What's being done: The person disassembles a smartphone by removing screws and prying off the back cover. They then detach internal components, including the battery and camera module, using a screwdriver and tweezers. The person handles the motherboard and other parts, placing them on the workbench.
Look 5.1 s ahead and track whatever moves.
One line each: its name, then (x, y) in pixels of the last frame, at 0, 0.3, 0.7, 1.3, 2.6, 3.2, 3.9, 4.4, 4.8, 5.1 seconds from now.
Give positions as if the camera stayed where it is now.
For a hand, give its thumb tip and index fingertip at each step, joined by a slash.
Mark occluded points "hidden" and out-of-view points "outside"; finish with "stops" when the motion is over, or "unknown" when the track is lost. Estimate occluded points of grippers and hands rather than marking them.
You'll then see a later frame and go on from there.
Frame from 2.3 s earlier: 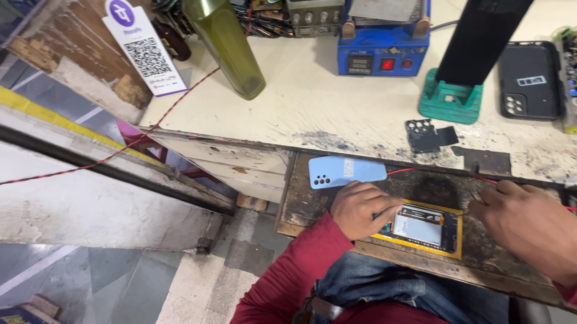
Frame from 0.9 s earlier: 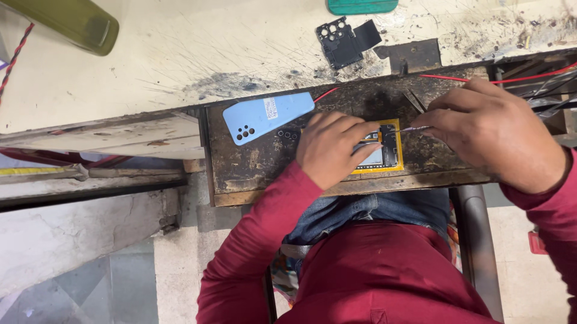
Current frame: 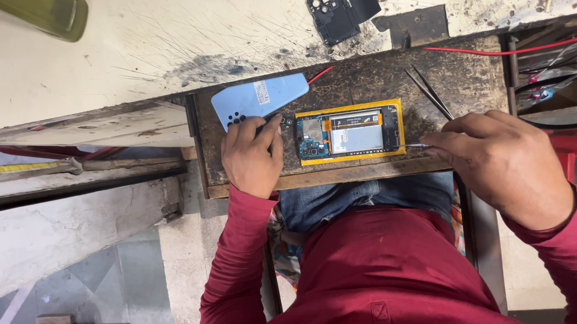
precision screwdriver: (433, 146) (432, 149) (429, 150) hidden hidden (402, 140) (375, 115) (422, 124) (419, 124) (414, 122)
left hand: (277, 131)/(277, 117) (282, 131)/(279, 117) (298, 140)/(295, 124) (299, 141)/(298, 126) (299, 141)/(297, 125) (304, 145)/(298, 128) (277, 131)/(274, 123) (300, 145)/(287, 124) (313, 166)/(298, 118) (314, 164)/(299, 119)
right hand: (444, 152)/(431, 138) (444, 156)/(426, 142) (442, 160)/(423, 142) (421, 167)/(427, 162) (434, 163)/(413, 149) (415, 149)/(401, 133) (369, 120)/(370, 110) (426, 127)/(425, 117) (423, 126)/(418, 118) (421, 137)/(407, 131)

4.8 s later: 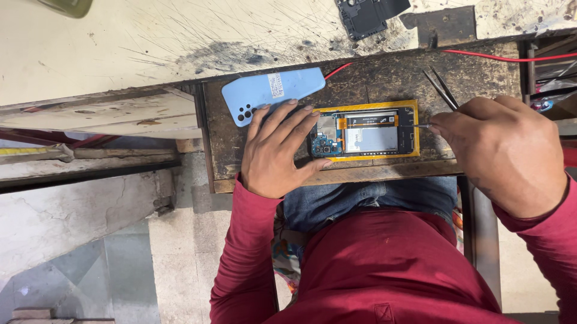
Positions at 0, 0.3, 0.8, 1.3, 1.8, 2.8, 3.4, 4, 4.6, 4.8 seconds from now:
precision screwdriver: (440, 126) (434, 124) hidden hidden hidden (435, 110) (448, 106) (445, 107) (435, 111) (441, 109)
left hand: (325, 164)/(314, 114) (326, 162)/(315, 115) (325, 163)/(316, 114) (324, 163)/(317, 114) (325, 163)/(316, 114) (324, 156)/(316, 122) (392, 127)/(395, 125) (384, 121)/(384, 114) (285, 117)/(284, 116) (357, 134)/(360, 125)
right hand: (444, 128)/(439, 120) (440, 140)/(426, 132) (433, 125)/(436, 116) (447, 124)/(445, 115) (446, 128)/(440, 115) (433, 122)/(431, 103) (446, 111)/(455, 106) (445, 114)/(453, 105) (434, 115)/(442, 111) (441, 113)/(448, 108)

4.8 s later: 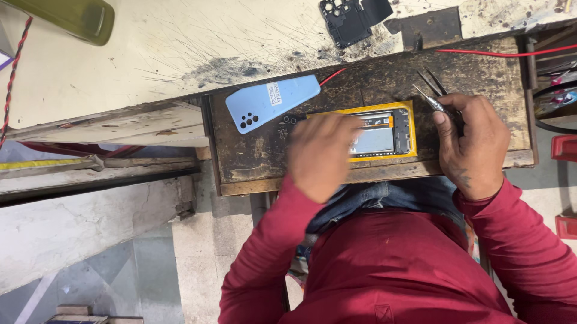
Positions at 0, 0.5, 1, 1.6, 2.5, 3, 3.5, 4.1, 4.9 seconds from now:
precision screwdriver: (439, 108) (448, 108) (447, 107) (448, 107) (448, 125) (446, 124) (444, 122) (448, 121) hidden
left hand: (353, 136)/(355, 128) (403, 125)/(402, 124) (401, 118)/(397, 117) (406, 120)/(399, 119) (379, 132)/(381, 114) stops
right hand: (439, 112)/(446, 107) (447, 111)/(456, 105) (446, 111)/(453, 104) (447, 110)/(454, 103) (457, 132)/(450, 116) (454, 130)/(445, 114) (451, 127)/(442, 115) (458, 131)/(428, 114) (442, 129)/(433, 117)

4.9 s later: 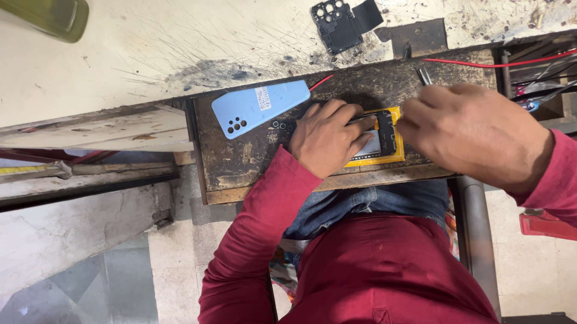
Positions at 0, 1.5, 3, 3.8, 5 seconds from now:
opened smartphone body: (348, 139) (348, 139) (349, 140) (317, 122) (308, 134)
precision screwdriver: hidden (424, 114) hidden (436, 125) (436, 125)
small black speaker cover: (387, 133) (387, 133) (393, 135) (356, 149) (356, 168)
left hand: (368, 140)/(369, 123) (339, 126)/(338, 119) (328, 170)/(322, 115) (289, 151)/(326, 84) (275, 161)/(312, 98)
right hand: (428, 135)/(419, 124) (424, 120)/(425, 104) (387, 162)/(389, 109) (352, 176)/(368, 121) (368, 173)/(384, 163)

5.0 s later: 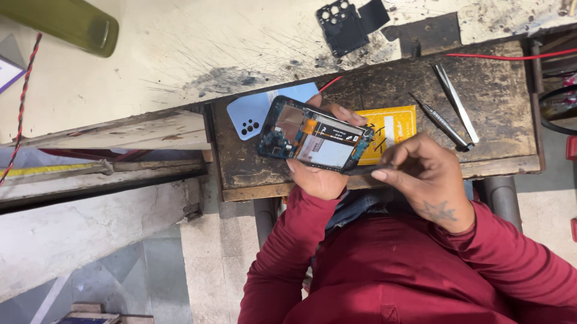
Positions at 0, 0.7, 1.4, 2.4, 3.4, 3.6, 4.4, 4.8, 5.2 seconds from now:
opened smartphone body: (316, 136) (329, 121) (364, 127) (350, 120) (349, 120) (349, 120) (350, 121) (352, 122) (355, 122)
small black speaker cover: (368, 168) (413, 120) hidden (412, 116) stops
left hand: (283, 163)/(321, 100) (295, 126)/(344, 84) (343, 127)/(378, 115) (322, 118)/(362, 86) (320, 115)/(361, 87) (320, 116)/(361, 88) (323, 117)/(365, 87) (325, 114)/(373, 89) (324, 112)/(373, 91)
right hand: (380, 174)/(397, 164) (414, 120)/(427, 106) (380, 120)/(385, 105) (380, 172)/(373, 162) (383, 169)/(371, 158) (382, 169)/(370, 158) (383, 168)/(372, 158) (378, 158)/(385, 146) (370, 168)/(395, 137)

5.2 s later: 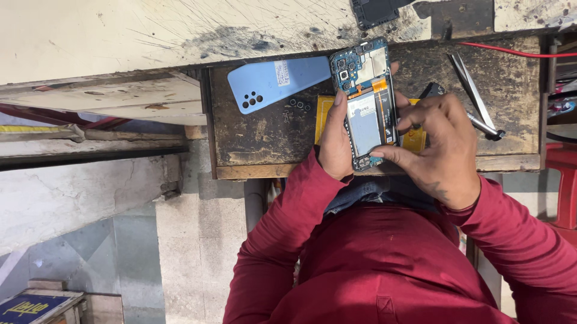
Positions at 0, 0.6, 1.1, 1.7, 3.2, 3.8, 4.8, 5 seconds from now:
opened smartphone body: (366, 104) (391, 107) (380, 143) (398, 160) (399, 167) (407, 179) (408, 176) (409, 174)
left hand: (335, 90)/(386, 75) (359, 103)/(366, 66) (365, 133)/(401, 122) (385, 164)/(414, 148) (395, 180)/(410, 154) (401, 193)/(414, 163) (402, 190)/(411, 155) (404, 190)/(413, 155)
right hand: (375, 155)/(405, 124) (417, 142)/(404, 132) (406, 161)/(416, 140) (421, 160)/(417, 138) (425, 161)/(418, 150) (425, 166)/(421, 163) (424, 162)/(427, 160) (424, 162)/(427, 161)

